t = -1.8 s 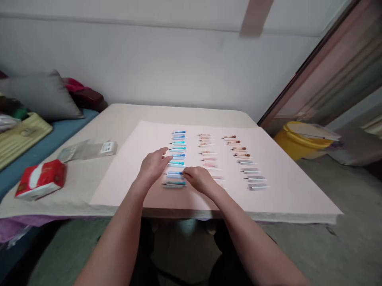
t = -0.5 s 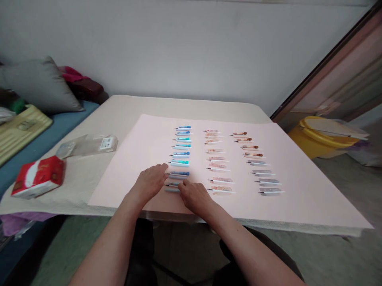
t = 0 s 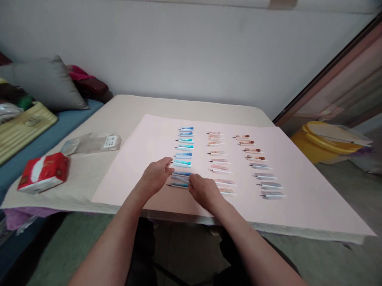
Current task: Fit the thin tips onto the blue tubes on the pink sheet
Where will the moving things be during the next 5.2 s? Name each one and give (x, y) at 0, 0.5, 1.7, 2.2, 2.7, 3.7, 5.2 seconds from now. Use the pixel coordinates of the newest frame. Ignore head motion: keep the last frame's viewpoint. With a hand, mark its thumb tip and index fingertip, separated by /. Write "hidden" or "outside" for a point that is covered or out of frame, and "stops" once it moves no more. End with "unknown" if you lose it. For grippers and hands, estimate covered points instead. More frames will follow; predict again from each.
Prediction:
pale blue pen tube: (181, 180) (187, 168) (163, 156) (164, 160) (172, 162) (185, 170) (156, 155)
thin white pen refill: (178, 187) hidden (179, 187) (185, 174) (187, 174) (193, 174) (167, 158)
left hand: (171, 169)/(173, 163) (190, 168)/(189, 167) (163, 156)/(163, 156) (163, 159)/(164, 158) (174, 161)/(173, 161) (187, 167)/(187, 168) (161, 154)/(159, 155)
right hand: (189, 185)/(189, 184) (195, 176)/(196, 175) (192, 191)/(192, 192) (201, 183)/(201, 188) (203, 182)/(203, 186) (197, 177)/(197, 180) (185, 186)/(184, 184)

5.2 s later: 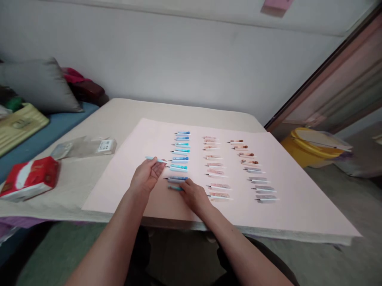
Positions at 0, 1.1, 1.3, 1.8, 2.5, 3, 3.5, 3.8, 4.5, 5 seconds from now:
pale blue pen tube: (153, 160) (168, 163) (168, 163) (172, 164) stops
thin white pen refill: (164, 162) (178, 169) hidden hidden hidden hidden hidden hidden hidden hidden
teal pen barrel: (176, 188) (192, 175) (190, 175) (189, 175) (189, 176) (190, 173) (187, 177) stops
left hand: (157, 158)/(156, 159) (172, 163)/(169, 165) (173, 163)/(169, 165) (177, 164)/(175, 166) (182, 166)/(182, 166) (181, 166)/(183, 165) (180, 163)/(179, 166) (179, 165)/(178, 162) (177, 162)/(176, 163) (178, 164)/(173, 158)
right hand: (182, 191)/(180, 189) (197, 179)/(194, 179) (197, 180)/(194, 180) (196, 182)/(193, 182) (196, 180)/(191, 181) (197, 177)/(193, 178) (192, 182)/(188, 181) (191, 183)/(187, 183) stops

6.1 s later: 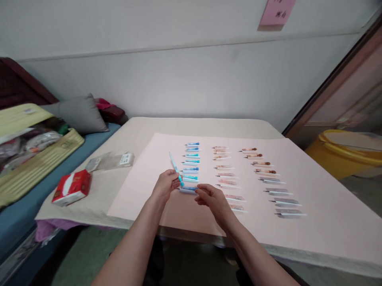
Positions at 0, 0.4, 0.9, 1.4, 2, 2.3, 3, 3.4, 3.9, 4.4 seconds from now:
pale blue pen tube: (173, 160) (143, 168) stops
teal pen barrel: (180, 180) (165, 181) (148, 182) (134, 183) stops
pale blue pen tube: (187, 192) (187, 192) (187, 192) (187, 192) (185, 191) (184, 194) (188, 184) (171, 173) (168, 173) (167, 171)
thin white pen refill: (186, 190) (186, 190) (186, 190) (186, 190) (186, 190) (186, 190) (186, 190) (186, 190) (185, 201) (184, 197)
left hand: (181, 173)/(178, 174) (141, 177)/(140, 177) (137, 175)/(135, 178) (172, 178)/(170, 180) (175, 175)/(176, 177) (177, 173)/(177, 174) (187, 180)/(186, 179) (170, 170)/(169, 169) (168, 170)/(168, 169) (166, 170)/(165, 168)
right hand: (197, 189)/(196, 187) (200, 189)/(199, 189) (205, 186)/(203, 186) (206, 189)/(202, 190) (197, 196)/(195, 195) (194, 198)/(195, 199) (203, 186)/(201, 188) (202, 195)/(199, 196) (198, 197)/(197, 199) (196, 201)/(195, 201)

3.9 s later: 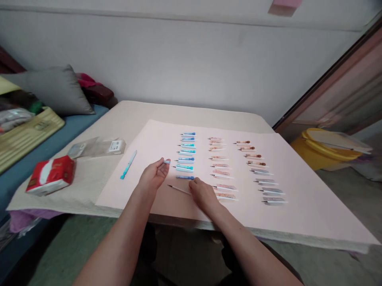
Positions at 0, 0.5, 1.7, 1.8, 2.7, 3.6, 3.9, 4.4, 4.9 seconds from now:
pale blue pen tube: (166, 162) (164, 160) (175, 163) (175, 163) (188, 172) (166, 163) (168, 163) (170, 163) (176, 163)
thin white pen refill: (180, 190) (179, 186) (188, 174) (187, 173) (194, 177) (176, 166) (178, 166) (180, 168) hidden
dark blue pen barrel: (185, 177) (185, 177) (185, 177) (185, 177) hidden (184, 180) (191, 171) stops
left hand: (164, 159)/(163, 158) (161, 159)/(160, 157) (177, 161)/(175, 161) (178, 162)/(176, 161) (190, 169)/(190, 170) (166, 161)/(164, 159) (169, 162)/(166, 161) (173, 162)/(170, 163) (181, 162)/(178, 164)
right hand: (193, 186)/(192, 188) (191, 190)/(190, 190) (199, 182)/(198, 188) (199, 182)/(198, 188) (198, 180)/(198, 182) (191, 181)/(188, 181) (200, 176)/(195, 175) (201, 178)/(197, 178) (200, 179)/(196, 181)

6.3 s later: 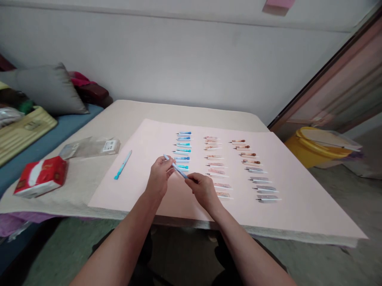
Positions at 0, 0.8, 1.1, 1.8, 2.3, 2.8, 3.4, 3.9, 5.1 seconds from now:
pale blue pen tube: (169, 160) (170, 160) (170, 160) (170, 160) (168, 154) (131, 155) (131, 155) (131, 153) (130, 157)
dark blue pen barrel: (181, 173) (181, 173) (182, 173) (180, 174) (175, 176) hidden hidden hidden (123, 172)
left hand: (172, 160)/(172, 158) (173, 159)/(171, 155) (174, 160)/(170, 155) (175, 161)/(168, 155) (176, 164)/(174, 162) (129, 161)/(130, 161) (126, 162)/(127, 161) (134, 160)/(135, 160) (169, 172)/(166, 171)
right hand: (188, 180)/(185, 183) (188, 180)/(185, 184) (188, 180)/(185, 184) (185, 180)/(184, 184) (184, 176)/(181, 179) (187, 178)/(185, 179) (193, 176)/(189, 177) (195, 172)/(192, 176) (185, 176)/(185, 173)

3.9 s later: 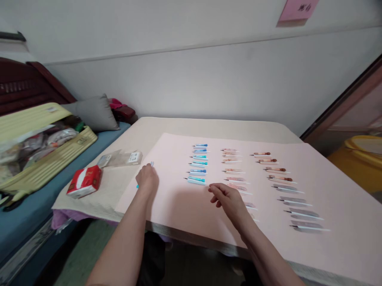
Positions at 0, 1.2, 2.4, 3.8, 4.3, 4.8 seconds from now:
pale blue pen tube: (196, 183) (194, 184) (180, 176) (185, 175) (193, 179) (193, 182)
thin white pen refill: (193, 180) (193, 180) (191, 186) (195, 185) (200, 187) (200, 186)
left hand: (154, 170)/(155, 170) (185, 183)/(183, 182) (177, 175)/(176, 173) (185, 173)/(184, 172) (195, 179)/(194, 178) (192, 179)/(192, 179)
right hand: (212, 186)/(209, 190) (202, 189)/(202, 186) (201, 189)/(199, 191) (205, 191)/(202, 196) (204, 190)/(202, 191) (202, 187)/(203, 191)

